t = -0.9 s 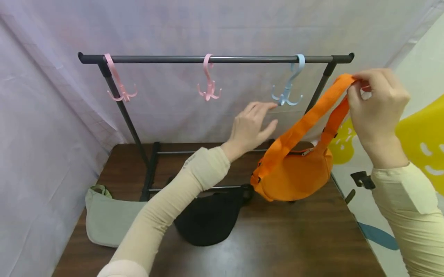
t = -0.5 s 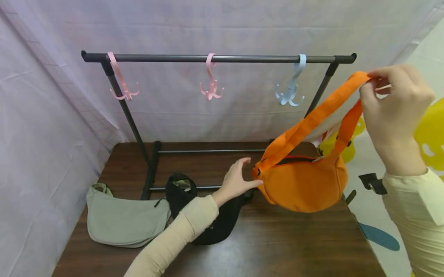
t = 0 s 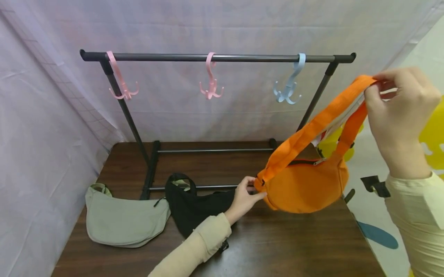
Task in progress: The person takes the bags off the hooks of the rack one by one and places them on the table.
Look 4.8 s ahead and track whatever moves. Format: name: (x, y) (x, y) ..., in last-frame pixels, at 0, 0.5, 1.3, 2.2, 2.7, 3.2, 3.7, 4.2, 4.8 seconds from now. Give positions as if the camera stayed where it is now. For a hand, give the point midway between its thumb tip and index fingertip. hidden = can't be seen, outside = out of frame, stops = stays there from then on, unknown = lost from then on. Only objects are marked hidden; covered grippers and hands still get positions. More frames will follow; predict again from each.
orange shoulder bag: (305, 185) (300, 190) (280, 192) (272, 199) (267, 190) (269, 196) (290, 202) (302, 215) (299, 217)
left hand: (268, 186) (261, 182) (258, 175) (253, 171) (249, 166) (247, 169) (254, 179) (264, 191) (259, 195)
right hand: (381, 75) (389, 83) (343, 122) (321, 157) (318, 193) (307, 194) (335, 196) (348, 199) (343, 199)

